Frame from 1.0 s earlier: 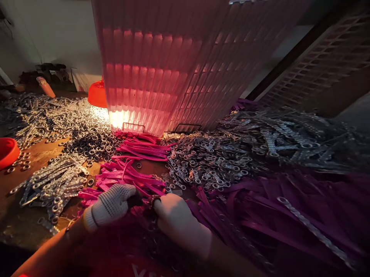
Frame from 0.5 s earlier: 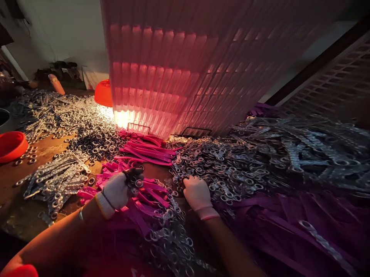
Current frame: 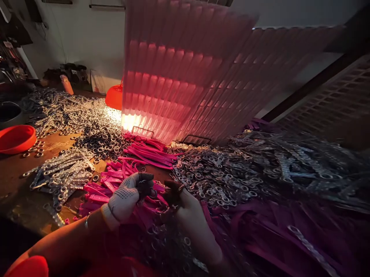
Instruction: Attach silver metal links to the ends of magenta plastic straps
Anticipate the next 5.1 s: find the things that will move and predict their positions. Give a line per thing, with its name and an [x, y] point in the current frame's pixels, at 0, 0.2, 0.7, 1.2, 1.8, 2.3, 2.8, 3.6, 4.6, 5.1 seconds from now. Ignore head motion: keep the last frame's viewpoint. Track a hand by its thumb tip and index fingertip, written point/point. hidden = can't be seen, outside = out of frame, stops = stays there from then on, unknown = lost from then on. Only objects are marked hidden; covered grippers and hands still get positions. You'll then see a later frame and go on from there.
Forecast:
silver metal link: [169, 195] [155, 195] [151, 206] [157, 206] [180, 198] [163, 184] [154, 193] [163, 204] hidden hidden
magenta plastic strap: hidden hidden hidden hidden [164, 155] [155, 186] [145, 192] [142, 191] hidden hidden
left hand: [151, 188]/[153, 178] [151, 193]/[154, 184] [151, 204]/[148, 201] [155, 208]/[157, 205] [180, 164]/[177, 165] [160, 178]/[155, 183] [143, 199]/[151, 204] [132, 184]/[134, 185] [156, 177]/[164, 176] [144, 182]/[145, 179]
right hand: [167, 197]/[162, 184] [154, 202]/[150, 186] [156, 213]/[147, 196] [164, 213]/[162, 216] [184, 202]/[176, 188] [172, 196]/[164, 192] [165, 207]/[156, 199] [169, 213]/[163, 211] [177, 212]/[162, 202] [187, 199]/[180, 197]

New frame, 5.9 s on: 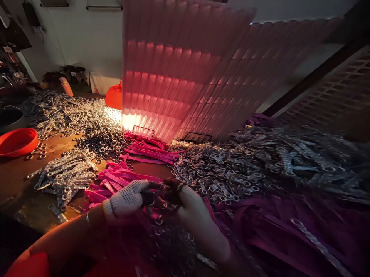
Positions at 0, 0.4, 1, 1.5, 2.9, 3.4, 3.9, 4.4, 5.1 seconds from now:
silver metal link: [165, 192] [158, 199] [163, 187] [150, 191] [130, 171] [128, 163] [152, 189] [161, 199] [174, 200]
magenta plastic strap: hidden hidden hidden hidden [144, 153] [150, 178] [146, 198] [150, 207] [145, 196]
left hand: [154, 199]/[164, 190] [154, 201]/[160, 189] [147, 206]/[160, 196] [145, 191]/[149, 185] [134, 167]/[137, 171] [131, 163]/[135, 161] [153, 192]/[150, 199] [152, 202]/[158, 205] [133, 185]/[139, 189]
right hand: [177, 198]/[165, 184] [165, 208]/[156, 190] unknown

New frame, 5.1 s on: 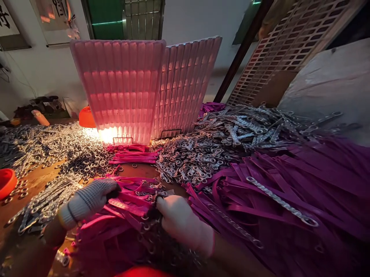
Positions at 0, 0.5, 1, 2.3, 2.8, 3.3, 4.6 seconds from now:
silver metal link: hidden [167, 172] [141, 195] [165, 187] [168, 186] hidden [141, 212]
magenta plastic strap: hidden hidden hidden hidden [142, 153] hidden [132, 231]
left hand: [117, 195]/[124, 197] [126, 179]/[137, 183] [140, 192]/[139, 197] [124, 160]/[126, 159] [148, 161]/[150, 162] [148, 204]/[154, 202] [136, 218]/[134, 234]
right hand: [162, 211]/[157, 209] [171, 174]/[168, 175] [149, 195]/[141, 189] [165, 186]/[159, 187] [165, 184]/[159, 183] unknown

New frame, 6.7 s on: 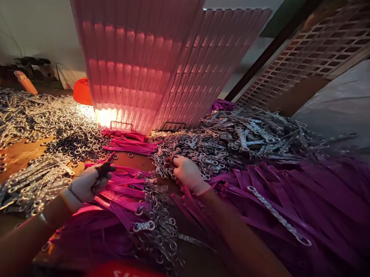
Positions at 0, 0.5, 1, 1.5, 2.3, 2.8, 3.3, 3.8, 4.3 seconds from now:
silver metal link: hidden [177, 154] [141, 189] [141, 188] [138, 169] [115, 161] [110, 159] [132, 175] [140, 184]
magenta plastic strap: hidden hidden hidden hidden hidden [138, 149] [138, 168] [132, 185] [135, 175]
left hand: [109, 171]/[114, 169] [128, 175]/[130, 172] [140, 185]/[140, 186] [138, 180]/[138, 179] [135, 162]/[135, 158] [121, 156]/[119, 158] [112, 157]/[117, 157] [130, 173]/[126, 184] [135, 186]/[136, 190]
right hand: [173, 169]/[168, 167] [182, 155]/[177, 154] [148, 189]/[138, 179] [150, 200]/[146, 201] [140, 172]/[137, 176] [132, 154]/[130, 155] [133, 182]/[128, 183] [146, 180]/[141, 184] [151, 187]/[145, 189]

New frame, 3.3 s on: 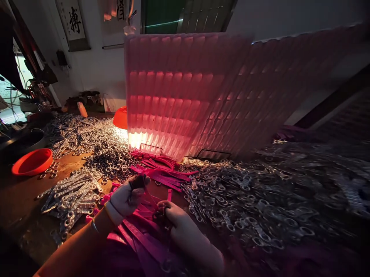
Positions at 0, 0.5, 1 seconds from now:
silver metal link: [139, 183] [162, 210] [170, 223]
magenta plastic strap: [168, 200] [161, 222] [165, 209]
left hand: [141, 182]/[146, 183] [161, 208]/[154, 219] [164, 224]/[165, 230]
right hand: [161, 216]/[156, 215] [179, 221]/[171, 223] [185, 232]/[177, 231]

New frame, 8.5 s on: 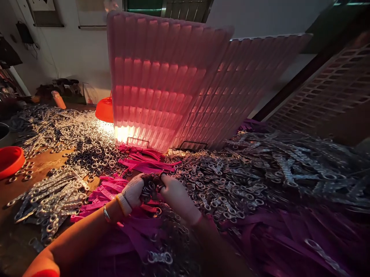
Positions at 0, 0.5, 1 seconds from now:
silver metal link: [151, 185] [148, 188] [141, 181]
left hand: [155, 178]/[155, 180] [153, 183]/[151, 184] [139, 168]/[145, 173]
right hand: [162, 185]/[157, 185] [155, 187]/[155, 188] [178, 171]/[175, 171]

